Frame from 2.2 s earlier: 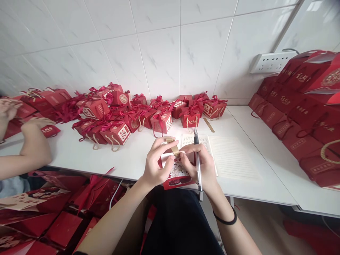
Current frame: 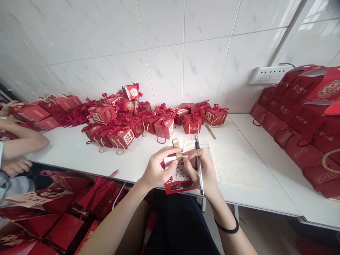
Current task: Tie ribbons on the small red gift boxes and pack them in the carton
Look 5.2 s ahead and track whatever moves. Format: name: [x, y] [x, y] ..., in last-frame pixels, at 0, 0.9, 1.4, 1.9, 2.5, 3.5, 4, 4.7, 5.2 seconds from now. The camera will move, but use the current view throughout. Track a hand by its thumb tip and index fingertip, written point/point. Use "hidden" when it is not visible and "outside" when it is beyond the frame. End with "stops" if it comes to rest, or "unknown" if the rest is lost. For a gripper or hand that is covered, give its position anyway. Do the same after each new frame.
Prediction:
large red gift box with window and gold loop: [180, 178] [182, 203] [181, 205] [124, 192] [71, 202] hidden hidden hidden hidden
black and clear pen: [199, 165] [209, 169] [212, 168] [185, 158] [177, 168] [228, 166] [232, 169] [235, 172] [230, 174]
open lined notebook: [218, 162] [218, 162] [218, 162] [218, 162] [218, 162] [218, 162] [218, 162] [210, 164] [209, 165]
left hand: [177, 159]/[183, 151] [172, 161]/[181, 147] [171, 169]/[170, 137] [97, 193]/[106, 174] [25, 214]/[41, 207] unknown
right hand: [186, 159]/[189, 161] [184, 156]/[189, 158] [186, 156]/[190, 159] [168, 157]/[173, 150] [167, 172]/[169, 165] [202, 194]/[192, 192] unknown

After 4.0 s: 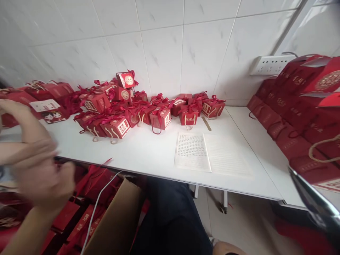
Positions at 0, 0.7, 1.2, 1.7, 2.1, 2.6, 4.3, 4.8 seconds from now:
black and clear pen: [205, 151] [211, 149] [206, 152] [205, 152] [206, 153] [213, 152] [202, 123] [202, 123]

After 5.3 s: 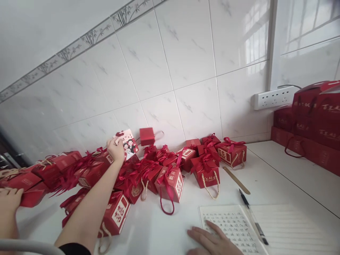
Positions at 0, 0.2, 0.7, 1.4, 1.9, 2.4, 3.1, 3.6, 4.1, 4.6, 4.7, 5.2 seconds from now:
bride-and-groom gift box with red loop: [126, 145] [127, 137] [224, 230] [225, 244] outside outside outside outside outside stops
left hand: [120, 140]/[119, 137] [116, 130]/[116, 130] [206, 209]/[195, 193] [214, 202]/[215, 201] [227, 233]/[239, 217] [228, 235]/[241, 218] [227, 238]/[240, 218] [227, 235]/[238, 217] [227, 234]/[220, 203] [228, 240]/[222, 212] [228, 241]/[223, 214] [227, 237]/[222, 212]
right hand: outside/[189, 251] outside/[190, 252] [233, 215]/[234, 192] [227, 216]/[227, 210] [237, 233]/[239, 228] [242, 236]/[242, 235] [243, 238]/[248, 241] [242, 238]/[248, 240] [239, 232]/[243, 233] [241, 238]/[244, 236] stops

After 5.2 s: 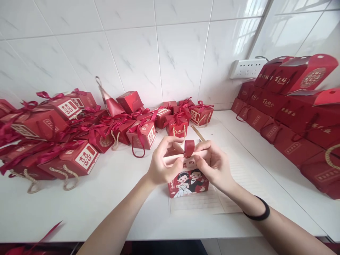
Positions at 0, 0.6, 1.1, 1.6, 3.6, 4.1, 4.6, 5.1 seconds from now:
black and clear pen: hidden hidden hidden hidden hidden hidden [239, 174] [239, 197]
left hand: [182, 159]/[183, 143] [184, 158]/[183, 147] [184, 158]/[182, 150] [181, 186]/[183, 157] unknown
right hand: [194, 155]/[196, 155] [191, 154]/[195, 155] [191, 154]/[196, 155] [210, 140]/[201, 139] unknown

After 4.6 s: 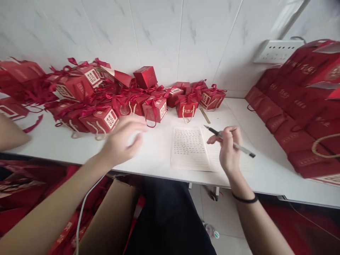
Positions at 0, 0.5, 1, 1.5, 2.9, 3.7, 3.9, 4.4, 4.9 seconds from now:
black and clear pen: [229, 141] [223, 156] [215, 157] [215, 159] [206, 129] [197, 135] stops
cartoon couple gift box with gold loop: [119, 77] [119, 77] [119, 77] [119, 77] [119, 77] [115, 75] [116, 77] [103, 69] [107, 78]
right hand: [222, 127]/[218, 130] [199, 147]/[204, 155] [194, 152]/[203, 161] [193, 155]/[201, 162] [200, 121]/[201, 121] [200, 124]/[198, 123] [199, 125]/[196, 127] stops

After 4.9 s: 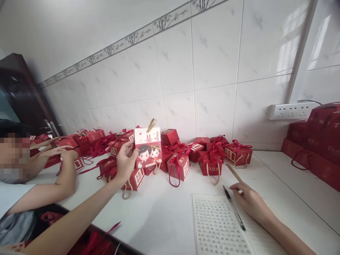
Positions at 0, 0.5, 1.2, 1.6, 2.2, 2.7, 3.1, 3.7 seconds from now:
cartoon couple gift box with gold loop: [148, 147] [167, 232] outside outside outside outside outside [160, 226]
left hand: [138, 149]/[134, 143] [158, 232]/[158, 214] [172, 246]/[174, 227] [167, 218]/[164, 215] [171, 223]/[179, 208] [171, 222]/[180, 207] [172, 221]/[178, 208] [149, 225]/[154, 213]
right hand: [234, 189]/[230, 191] [192, 217]/[189, 201] [167, 243]/[173, 217] [182, 224]/[181, 221] [181, 225]/[178, 217] [178, 224]/[179, 223] [179, 221]/[179, 223] [217, 237]/[211, 220]

